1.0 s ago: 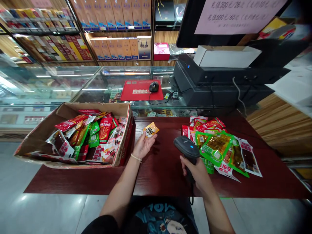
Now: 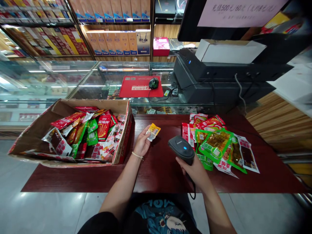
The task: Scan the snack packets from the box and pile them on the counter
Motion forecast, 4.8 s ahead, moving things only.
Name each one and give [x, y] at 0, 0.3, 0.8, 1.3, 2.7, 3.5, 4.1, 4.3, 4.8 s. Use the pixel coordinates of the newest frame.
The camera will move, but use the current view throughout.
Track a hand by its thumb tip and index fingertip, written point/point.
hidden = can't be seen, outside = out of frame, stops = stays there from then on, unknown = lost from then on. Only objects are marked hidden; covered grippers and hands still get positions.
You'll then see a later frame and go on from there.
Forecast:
black barcode scanner: [182, 150] [177, 151] [199, 150] [239, 164] [151, 137] [189, 141] [189, 145] stops
small orange snack packet: [153, 132] [153, 132] [169, 138] [197, 137] [194, 138] stops
small pink snack packet: hidden hidden hidden hidden [114, 145] [152, 136] [147, 132] [148, 133] [153, 131]
left hand: [151, 133]/[150, 125] [152, 134]/[152, 125] [169, 137]/[169, 131] [191, 136]/[194, 131] [111, 148]/[110, 152] [150, 136]/[151, 130] [149, 130]/[150, 126] [143, 126]/[152, 127] [155, 133]/[152, 128]
right hand: [177, 158]/[180, 155] [174, 160]/[175, 153] [191, 156]/[194, 153] [227, 167]/[229, 173] [144, 148]/[150, 148] [179, 150]/[184, 154] stops

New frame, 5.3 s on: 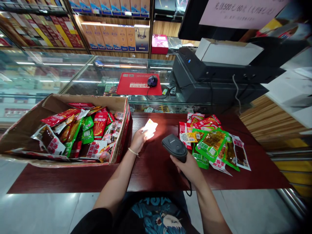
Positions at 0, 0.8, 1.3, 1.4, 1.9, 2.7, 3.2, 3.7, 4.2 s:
black barcode scanner: [175, 148] [214, 125] [195, 106] [183, 104] [131, 112] [164, 114] [175, 128] [171, 131] [197, 124]
small pink snack packet: [150, 127] [180, 125] [181, 125] stops
red snack packet: [100, 124] [100, 124] [100, 124] [100, 124] [105, 118] [128, 108] [143, 124] [142, 122] [155, 124]
left hand: [151, 131]/[151, 127] [177, 129]/[181, 125] [171, 136]/[176, 130] [147, 125]/[152, 118] [111, 124]/[104, 120] [123, 108]/[122, 100] [147, 126]/[143, 123] [144, 125]/[141, 121] [157, 129]/[153, 125]
right hand: [171, 155]/[173, 154] [205, 132]/[211, 129] [187, 117]/[192, 113] [174, 114]/[178, 111] [128, 123]/[136, 121] [160, 123]/[165, 124] [171, 136]/[175, 135] [170, 140]/[171, 138] [192, 132]/[195, 130]

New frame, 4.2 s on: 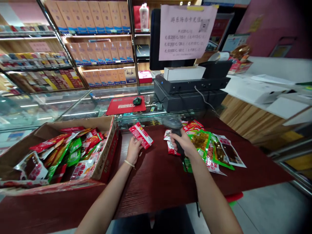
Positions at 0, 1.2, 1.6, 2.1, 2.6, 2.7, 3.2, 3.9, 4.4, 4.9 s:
black barcode scanner: [173, 126] [193, 121] [143, 127] [90, 140] [95, 137] [96, 135] [139, 120] [157, 134] [157, 136] [178, 122]
red snack packet: [141, 135] [179, 134] stops
green-edged snack packet: hidden hidden hidden [65, 141] [59, 131] [58, 136] [109, 131] [141, 141] [142, 140] [145, 140]
left hand: [142, 139]/[139, 136] [161, 134]/[163, 127] [77, 139]/[78, 135] [69, 161]/[60, 149] [51, 141]/[56, 137] [48, 139]/[52, 135] [100, 126]/[111, 122] [141, 143]/[139, 137] [141, 142]/[140, 137] [144, 142]/[142, 136]
right hand: [169, 134]/[173, 132] [186, 129]/[189, 132] [138, 140]/[145, 139] [87, 154]/[94, 148] [92, 149]/[100, 144] [92, 148]/[102, 143] [133, 131]/[139, 129] [156, 142]/[158, 134] [156, 144]/[158, 141] [173, 129]/[177, 129]

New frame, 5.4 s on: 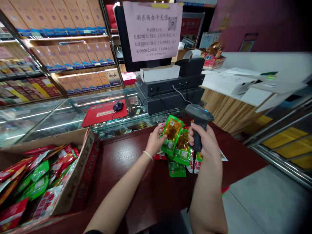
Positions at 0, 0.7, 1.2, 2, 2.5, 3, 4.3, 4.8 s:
black barcode scanner: [199, 118] [170, 120] [106, 142] [91, 151] [112, 141] [143, 132] [157, 129] [182, 122]
green-edged snack packet: [171, 133] [171, 141] stops
white packet of dark snack: hidden hidden hidden [52, 188] [40, 159] [120, 151] [119, 147] [155, 145]
left hand: [166, 136]/[165, 126] [146, 135]/[149, 130] [54, 166]/[57, 165] [52, 179]/[48, 181] [11, 139]/[24, 135] [106, 144]/[107, 141] [115, 148]/[112, 143] [152, 139]/[150, 136]
right hand: [191, 124]/[194, 125] [163, 129]/[165, 129] [97, 158]/[107, 151] [81, 168]/[94, 159] [105, 155]/[113, 148] [139, 141]/[142, 138] [154, 138]/[159, 136] [176, 128]/[179, 129]

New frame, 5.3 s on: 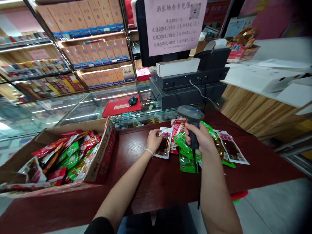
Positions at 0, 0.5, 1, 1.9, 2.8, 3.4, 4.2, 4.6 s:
black barcode scanner: [191, 118] [163, 123] [125, 134] [150, 127] [163, 127] [151, 140] [194, 119] [212, 121]
white packet of dark snack: [163, 142] [158, 146] stops
small orange snack packet: hidden hidden hidden [127, 139] [138, 140] [129, 138] [146, 137] [169, 134]
left hand: [164, 136]/[162, 131] [117, 139]/[119, 132] [89, 164]/[85, 160] [119, 138]/[122, 136] [134, 144]/[134, 137] [128, 140]/[126, 135] [144, 139]/[144, 134] [169, 135]/[168, 130]
right hand: [185, 123]/[190, 126] [156, 133]/[163, 137] [119, 147]/[128, 144] [146, 136]/[153, 137] [159, 134]/[164, 139] [150, 150]/[151, 138] [187, 127]/[193, 129] [203, 128]/[207, 129]

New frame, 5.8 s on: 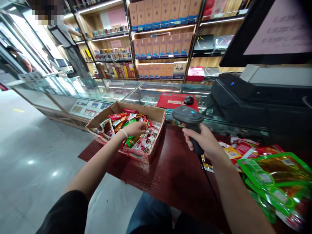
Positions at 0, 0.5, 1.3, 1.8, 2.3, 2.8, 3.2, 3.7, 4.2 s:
black barcode scanner: [189, 120] [178, 120] [236, 135] [235, 142] [235, 144] [227, 145] [212, 151] [270, 156] outside
small pink snack packet: hidden [154, 135] [200, 133] [192, 146] [189, 143] [188, 139] [186, 136] [196, 141] [242, 169]
left hand: [147, 133]/[147, 131] [153, 138]/[149, 138] [201, 140]/[197, 130] [194, 146]/[194, 143] [190, 140]/[192, 139] [189, 142]/[185, 132] [188, 139]/[184, 129] [197, 144]/[193, 134] [235, 172]/[245, 160]
right hand: [183, 129]/[185, 128] [172, 128]/[177, 128] [229, 143]/[227, 141] [229, 150]/[232, 154] [229, 150]/[231, 155] [222, 153]/[224, 149] [212, 162]/[210, 154] [259, 162]/[262, 164] outside

